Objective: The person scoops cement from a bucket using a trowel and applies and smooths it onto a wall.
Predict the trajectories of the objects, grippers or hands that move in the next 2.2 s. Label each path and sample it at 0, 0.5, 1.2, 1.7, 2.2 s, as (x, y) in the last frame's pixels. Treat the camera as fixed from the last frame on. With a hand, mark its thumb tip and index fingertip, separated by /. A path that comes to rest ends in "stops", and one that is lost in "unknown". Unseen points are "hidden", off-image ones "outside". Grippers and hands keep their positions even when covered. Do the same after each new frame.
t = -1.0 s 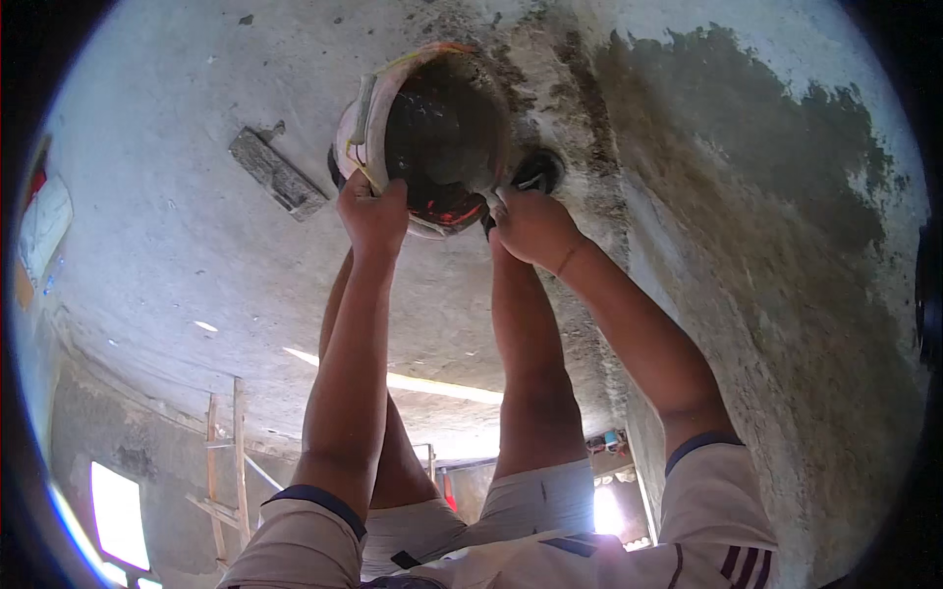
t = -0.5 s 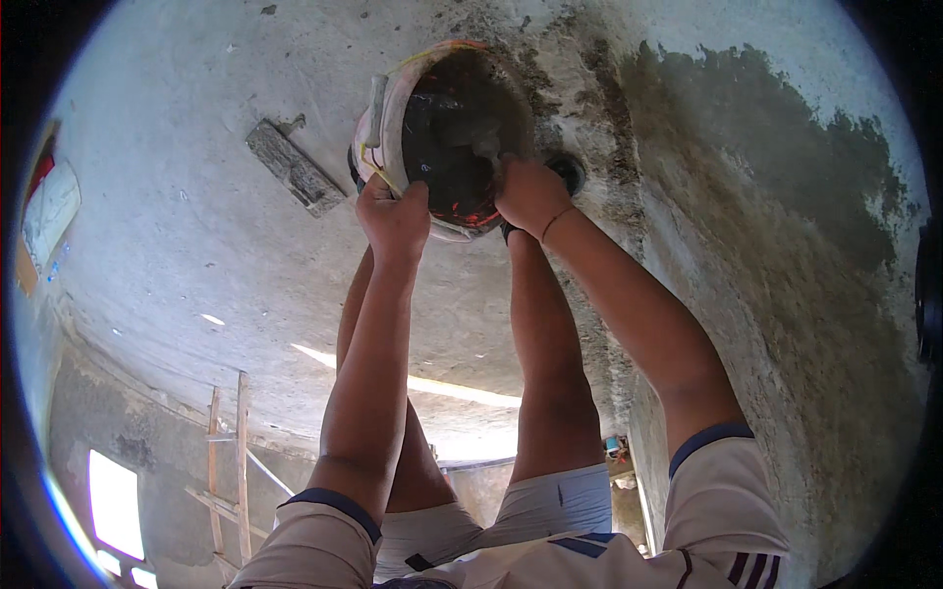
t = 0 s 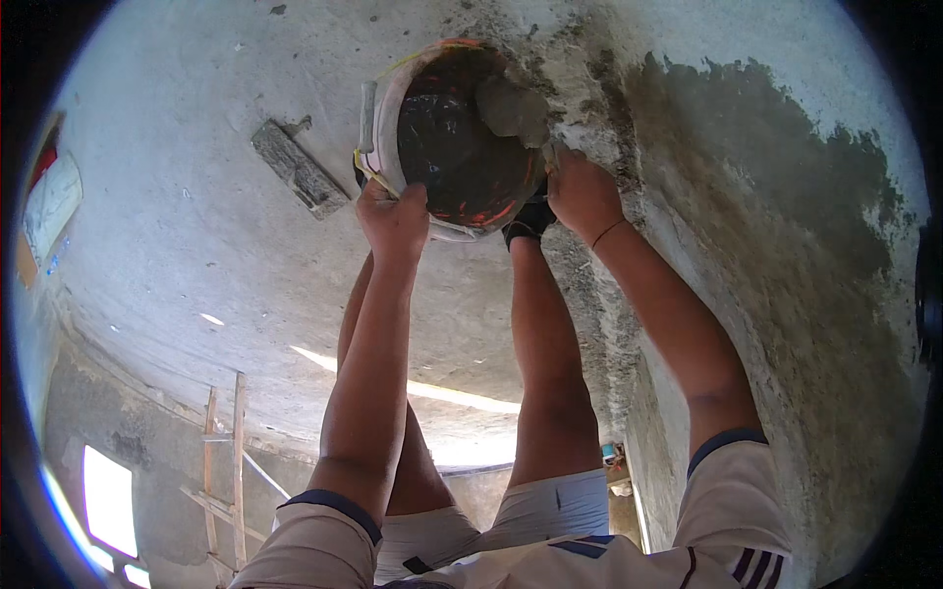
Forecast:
cement-stained bucket: (455, 138) (450, 135) (433, 137) (418, 131) (414, 126)
pointed metal trowel: (528, 125) (530, 121) (512, 172) (518, 192) (547, 212)
left hand: (418, 186)/(415, 169) (417, 182)/(417, 168) (406, 177)/(405, 170) (354, 142)/(349, 142) (348, 136)/(339, 129)
right hand: (556, 175)/(562, 154) (565, 164)/(568, 135) (529, 201)/(530, 197) (542, 208)/(539, 230) (565, 257)/(570, 255)

